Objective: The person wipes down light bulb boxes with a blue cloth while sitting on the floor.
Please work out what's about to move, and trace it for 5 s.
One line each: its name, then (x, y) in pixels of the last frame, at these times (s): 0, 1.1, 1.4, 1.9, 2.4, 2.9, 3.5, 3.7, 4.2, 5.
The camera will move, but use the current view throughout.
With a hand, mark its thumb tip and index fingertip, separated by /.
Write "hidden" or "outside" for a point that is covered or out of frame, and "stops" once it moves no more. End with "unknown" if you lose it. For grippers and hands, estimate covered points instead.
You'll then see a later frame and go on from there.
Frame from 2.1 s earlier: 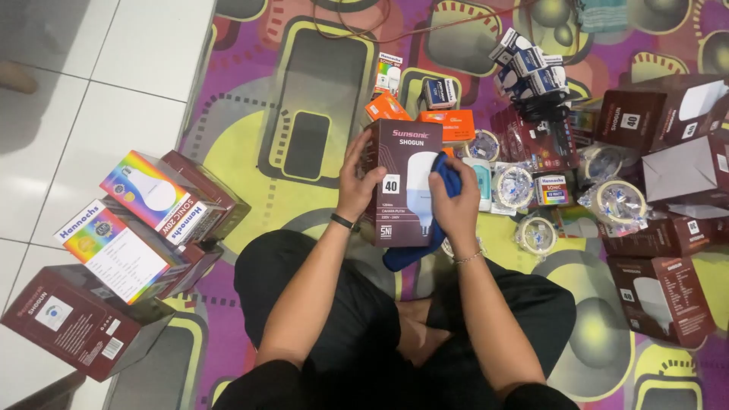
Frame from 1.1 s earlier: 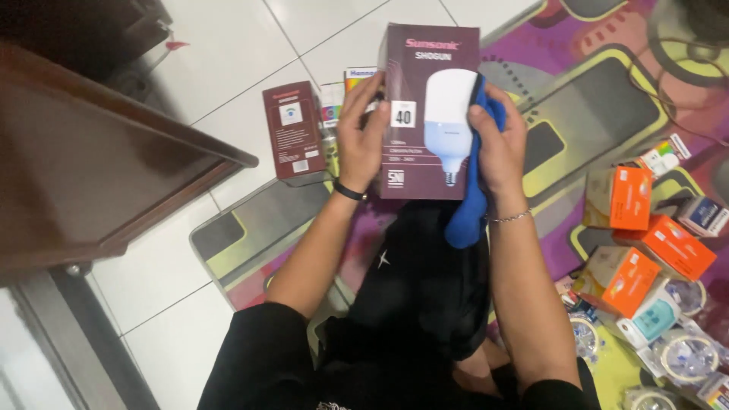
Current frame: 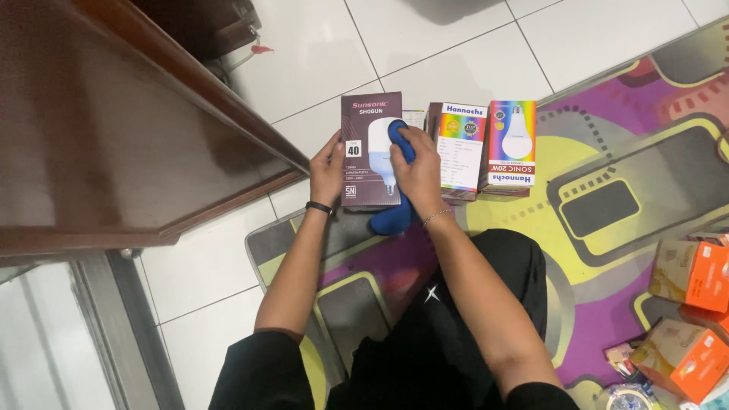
blue cloth: (399, 199) (611, 283) (699, 385) outside outside outside outside outside outside outside
rainbow Hannochs Sonic 15 W bulb box: outside outside outside outside outside outside outside (672, 368) (654, 370) (674, 396)
left hand: (342, 145)/(341, 131) (606, 246)/(625, 226) (713, 351)/outside outside outside outside outside (695, 377)/(697, 335) (678, 376)/(680, 322) (702, 396)/(713, 362)
right hand: (393, 145)/(399, 129) (702, 262)/(710, 255) outside outside outside outside outside outside (712, 397)/(728, 394) outside

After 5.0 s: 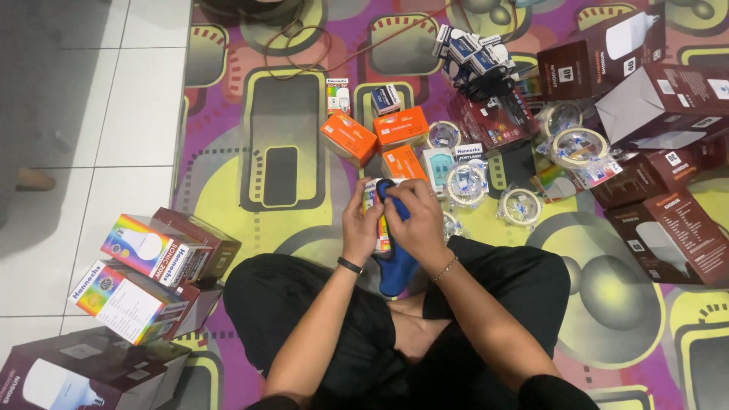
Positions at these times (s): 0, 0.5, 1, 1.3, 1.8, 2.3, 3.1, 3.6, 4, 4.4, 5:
blue cloth: (396, 253) (399, 257) (400, 257) (409, 254) (404, 255) (393, 254) (393, 245) (394, 253) (402, 247) (403, 238) (405, 254)
right hand: (389, 200)/(387, 193) (384, 212)/(381, 194) (390, 210)/(392, 201) (392, 194)/(392, 184) (389, 203)/(390, 199) (382, 203)/(383, 198) (378, 192)/(375, 185) (377, 197)/(374, 190) (379, 186)/(377, 180) (394, 184)/(392, 179) (389, 198)/(390, 196)

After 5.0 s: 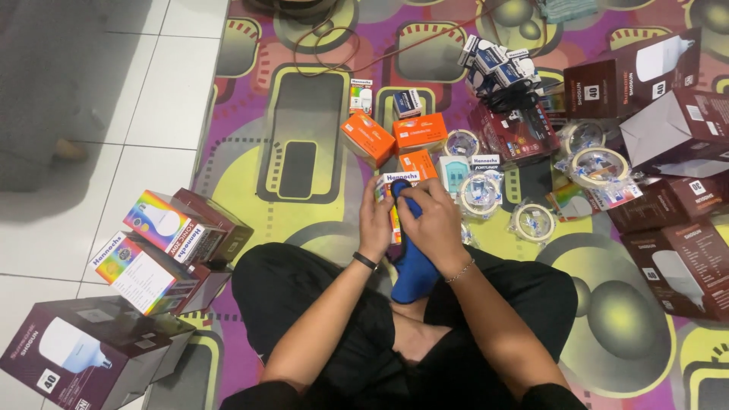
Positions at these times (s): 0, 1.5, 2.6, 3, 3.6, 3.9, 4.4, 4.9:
blue cloth: (412, 255) (404, 246) (407, 242) (411, 256) (426, 254) (425, 227) stops
rainbow Hannochs Sonic 15 W bulb box: (398, 207) (383, 206) (390, 207) (388, 208) (397, 215) stops
left hand: (385, 195)/(375, 174) (366, 192)/(371, 179) (371, 191)/(391, 189) (371, 187)/(395, 185) (386, 196)/(409, 197) (391, 199)/(408, 199) (396, 216)/(401, 198) (390, 204)/(401, 200)
right hand: (402, 199)/(403, 196) (403, 198)/(402, 195) (404, 198)/(402, 193) (395, 197)/(393, 192) (406, 188)/(405, 183) (419, 188)/(420, 180) (423, 197)/(424, 184) (413, 184)/(411, 180)

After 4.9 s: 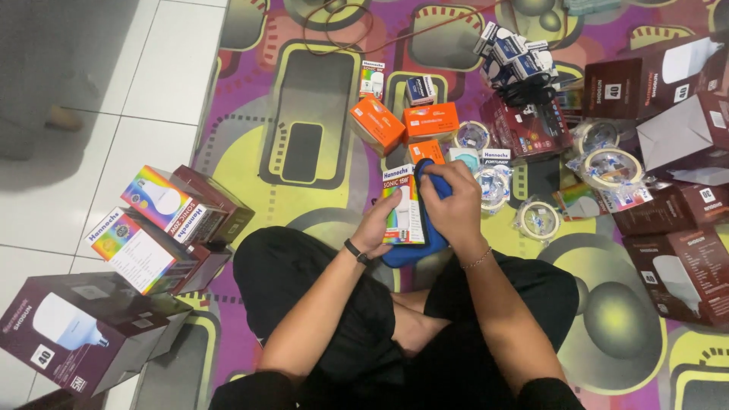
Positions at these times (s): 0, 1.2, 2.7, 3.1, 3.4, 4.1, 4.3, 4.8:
blue cloth: (432, 223) (422, 243) (427, 211) (426, 217) (408, 214) (428, 218) (414, 215) (421, 216)
rainbow Hannochs Sonic 15 W bulb box: (402, 205) (397, 196) (410, 179) (407, 178) (402, 178) (415, 185) (410, 181) (409, 188)
left hand: (399, 194)/(409, 191) (387, 186)/(404, 187) (408, 199)/(403, 154) (405, 197)/(398, 156) (403, 195)/(397, 154) (411, 204)/(413, 161) (411, 203)/(409, 159) (408, 208)/(409, 163)
right hand: (426, 176)/(424, 171) (412, 191)/(409, 183) (428, 160)/(430, 152) (427, 166)/(427, 159) (404, 185)/(406, 179) (431, 165)/(431, 162) (413, 182)/(412, 178) (423, 178)/(422, 175)

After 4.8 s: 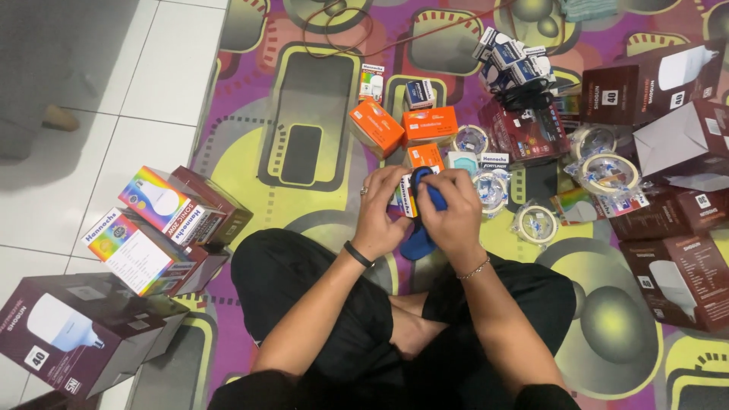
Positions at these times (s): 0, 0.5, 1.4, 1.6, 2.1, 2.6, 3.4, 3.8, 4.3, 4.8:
blue cloth: (420, 221) (443, 219) (419, 223) (427, 246) (432, 243) (438, 233) (420, 233) (432, 236) (437, 237) (434, 225)
left hand: (408, 213)/(409, 168) (393, 190)/(387, 156) (388, 190)/(398, 181) (388, 191)/(398, 183) (394, 198)/(407, 191) (386, 191)/(406, 185) (396, 188)/(380, 159) (401, 200)/(393, 176) (405, 205)/(403, 185) (404, 194)/(406, 180)
right hand: (422, 184)/(422, 180) (448, 164)/(447, 160) (411, 184)/(411, 180) (406, 182)/(407, 178) (416, 171)/(416, 168) (437, 163)/(438, 159) (421, 188)/(423, 181) (422, 173)/(426, 158) (436, 181)/(449, 156) (434, 186)/(436, 166)

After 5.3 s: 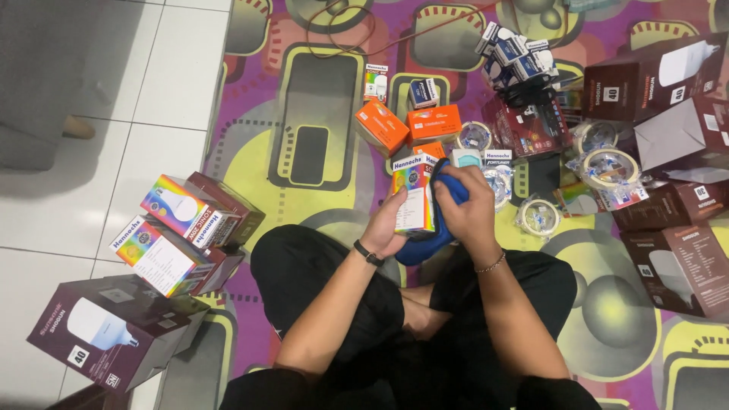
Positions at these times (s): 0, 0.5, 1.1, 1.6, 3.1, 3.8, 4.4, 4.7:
blue cloth: (440, 225) (444, 225) (439, 205) (443, 209) (442, 215) (465, 214) (457, 231) (448, 209)
rainbow Hannochs Sonic 15 W bulb box: (413, 195) (416, 203) (414, 180) (424, 183) (424, 193) (427, 174) (414, 187) (412, 183)
left hand: (407, 189)/(413, 174) (417, 199)/(407, 167) (420, 202)/(407, 156) (421, 202)/(422, 160) (423, 209)/(432, 167) (431, 209)/(404, 160) (396, 181)/(411, 169) (388, 179)/(403, 169)
right hand: (436, 183)/(441, 169) (448, 177)/(450, 167) (428, 190)/(434, 180) (436, 183)/(437, 177) (441, 176)/(444, 171) (477, 171)/(479, 167) (445, 162)/(448, 152) (446, 173)/(446, 162)

